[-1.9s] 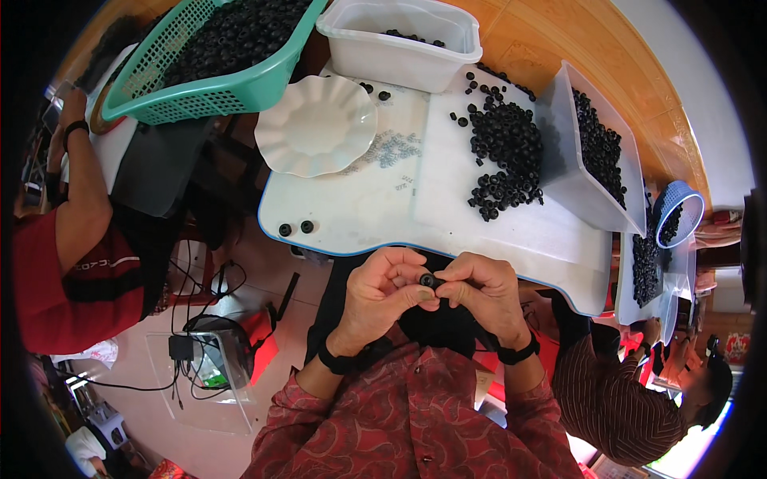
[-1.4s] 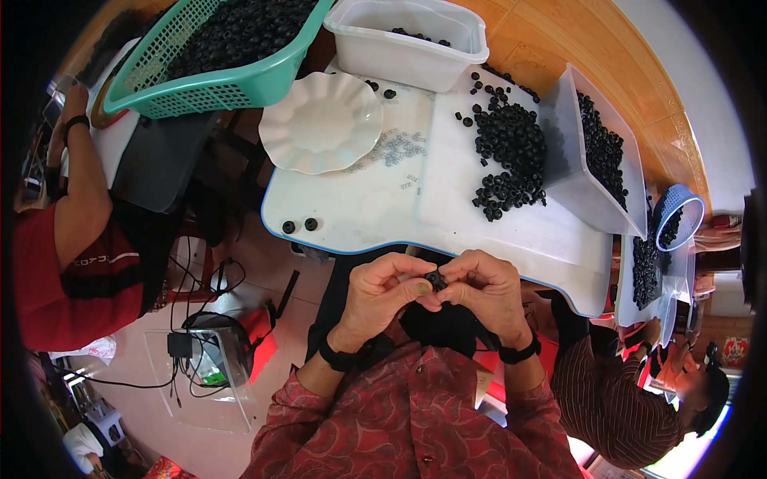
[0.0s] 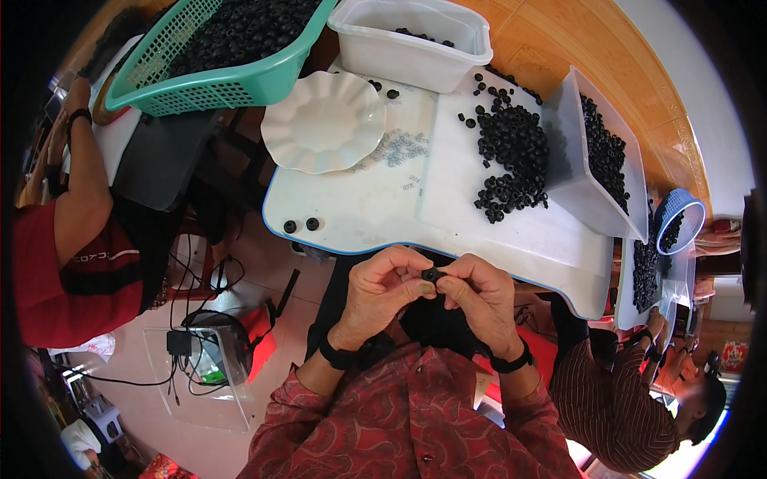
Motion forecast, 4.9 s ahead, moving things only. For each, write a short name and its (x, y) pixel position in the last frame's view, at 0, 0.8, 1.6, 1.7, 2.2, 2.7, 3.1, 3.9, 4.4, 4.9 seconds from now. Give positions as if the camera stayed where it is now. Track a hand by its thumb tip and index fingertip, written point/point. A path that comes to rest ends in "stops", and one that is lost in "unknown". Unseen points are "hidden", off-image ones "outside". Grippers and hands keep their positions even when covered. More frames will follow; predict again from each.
left hand: (427, 285)/(428, 266) (420, 279)/(428, 261) (423, 276)/(432, 255) (421, 273)/(424, 242) (419, 272)/(426, 245) (437, 318)/(445, 255) (432, 315)/(441, 258) (433, 311)/(442, 255) (439, 296)/(445, 249) (429, 279)/(442, 258)
right hand: (445, 279)/(442, 278) (438, 288)/(445, 281) (431, 294)/(440, 255) (430, 296)/(431, 252) (427, 294)/(423, 262) (425, 296)/(430, 272) (425, 297)/(429, 278) (426, 292)/(431, 274) (433, 281)/(430, 269) (447, 269)/(430, 276)

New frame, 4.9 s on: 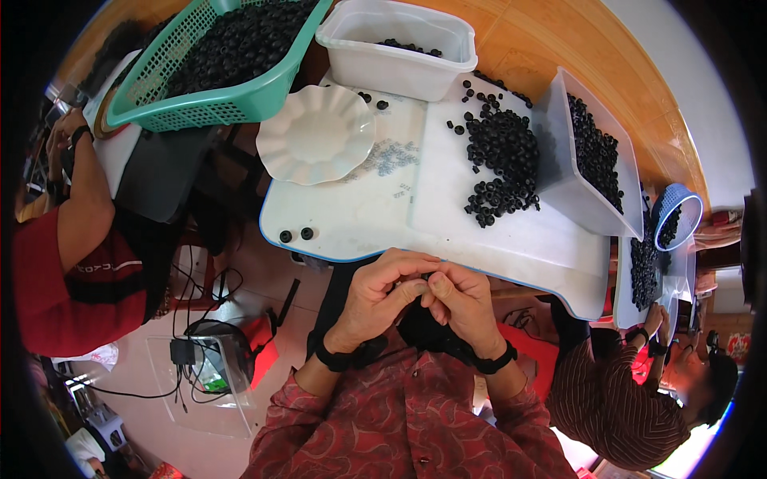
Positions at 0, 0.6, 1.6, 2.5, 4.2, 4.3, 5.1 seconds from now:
small black plastic cap assembly: (425, 277) (427, 277) (423, 272) (436, 102) hidden hidden hidden
left hand: (420, 283)/(433, 263) (415, 273)/(429, 258) (415, 272)/(429, 260) (425, 93)/(430, 101) (430, 266)/(434, 259) (431, 267)/(435, 259) (424, 273)/(426, 264)
right hand: (437, 274)/(421, 281) (442, 261)/(424, 283) (437, 274)/(424, 280) (441, 288)/(429, 296) outside outside outside

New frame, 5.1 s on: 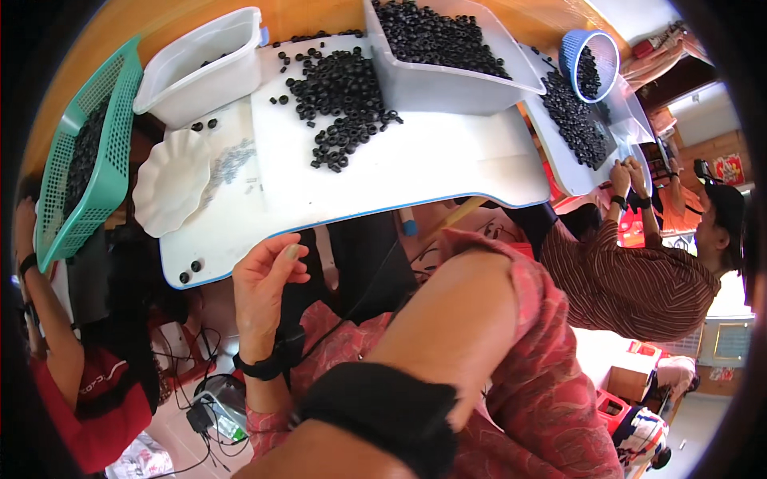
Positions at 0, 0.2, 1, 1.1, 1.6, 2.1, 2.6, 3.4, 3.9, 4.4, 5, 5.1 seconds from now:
round black plastic cap: hidden hidden hidden hidden (350, 167) (341, 182) (281, 241) (244, 247) (245, 246) (266, 244) (280, 247) (281, 248)
left hand: (291, 248)/(296, 238) (295, 249)/(301, 239) (267, 237)/(274, 229) (272, 237)/(278, 229) (285, 239)/(291, 232) (305, 236)/(311, 225) (275, 243)/(278, 229) (236, 253)/(241, 233) (244, 256)/(242, 231) (265, 254)/(262, 230) (279, 254)/(278, 234) (280, 254)/(281, 235)
right hand: outside outside (362, 183)/(359, 168) (361, 178)/(357, 162) (354, 178)/(356, 163) (348, 189)/(349, 183) (287, 235)/(290, 239) (269, 180)/(270, 173) (268, 198)/(269, 194) (279, 239)/(278, 235) (293, 248)/(293, 241) (292, 246)/(294, 239)

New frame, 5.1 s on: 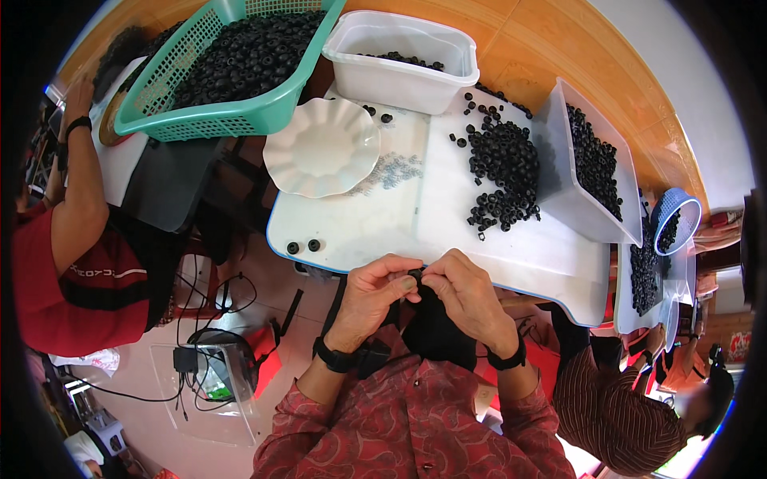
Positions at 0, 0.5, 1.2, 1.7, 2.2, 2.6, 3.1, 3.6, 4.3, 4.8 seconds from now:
round black plastic cap: (415, 275) (420, 277) (430, 280) (427, 281) (431, 276) stops
small black plastic insert: (482, 236) (482, 236) (482, 236) (485, 237) (467, 263) (456, 275) (449, 275) stops
left hand: (412, 281)/(420, 264) (410, 280)/(424, 265) (422, 276)/(437, 269) (420, 277)/(434, 271) (424, 269)/(438, 264) stops
right hand: (430, 281)/(433, 276) (433, 279)/(438, 278) (468, 257)/(472, 257) (481, 239)/(489, 230) (471, 266)/(466, 255) (461, 277)/(458, 268) (453, 281)/(453, 271) stops

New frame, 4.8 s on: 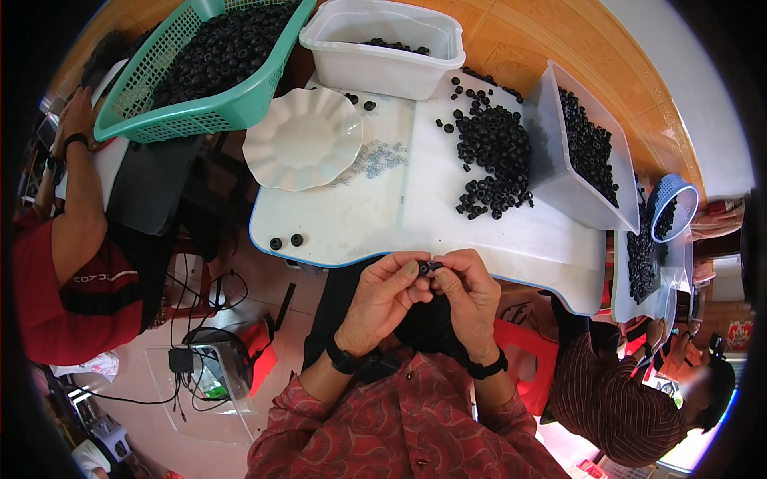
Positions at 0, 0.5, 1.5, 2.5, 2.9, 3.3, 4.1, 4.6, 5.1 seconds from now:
small black plastic insert: (435, 266) (431, 267) (428, 272) (430, 276) (424, 277) (423, 277) (418, 267) hidden hidden
left hand: (409, 265)/(425, 255) (409, 263)/(425, 254) (408, 268)/(419, 255) (413, 271)/(419, 263) (405, 266)/(415, 261) (405, 267)/(415, 258) (407, 270)/(414, 260) (407, 266)/(405, 235) (411, 271)/(418, 252)
right hand: (436, 273)/(438, 265) (435, 272)/(437, 263) (430, 278)/(436, 270) (432, 286)/(437, 275) (427, 284)/(431, 277) (425, 284)/(431, 277) (421, 287)/(419, 251) (418, 290)/(409, 260) (420, 289)/(416, 261)

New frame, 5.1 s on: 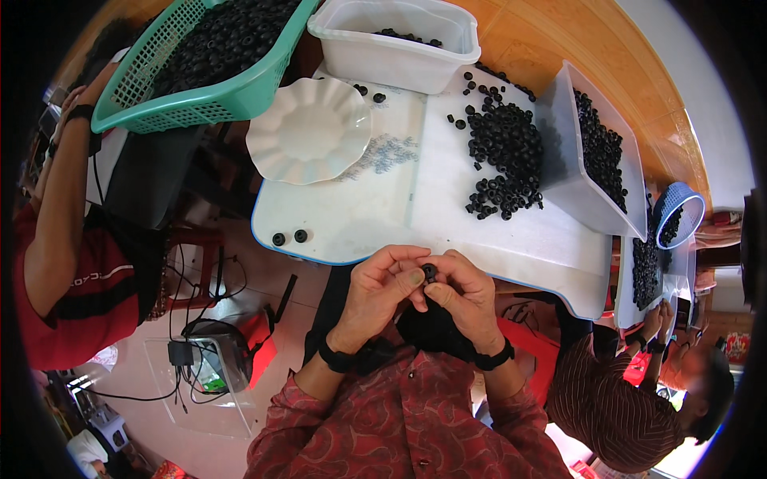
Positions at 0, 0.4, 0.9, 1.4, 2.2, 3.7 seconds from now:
round black plastic cap: (429, 273) (427, 276) (425, 275) (435, 278) (440, 289) (431, 288)
left hand: (419, 272)/(426, 252) (420, 278)/(428, 256) (421, 276)/(425, 256) (427, 296)/(434, 256) (439, 319)/(446, 267) (425, 293)/(437, 278)
right hand: (427, 290)/(424, 261) (424, 292)/(424, 263) (420, 294)/(422, 264) (426, 295)/(429, 268) (429, 302)/(438, 281) (438, 291)/(428, 278)

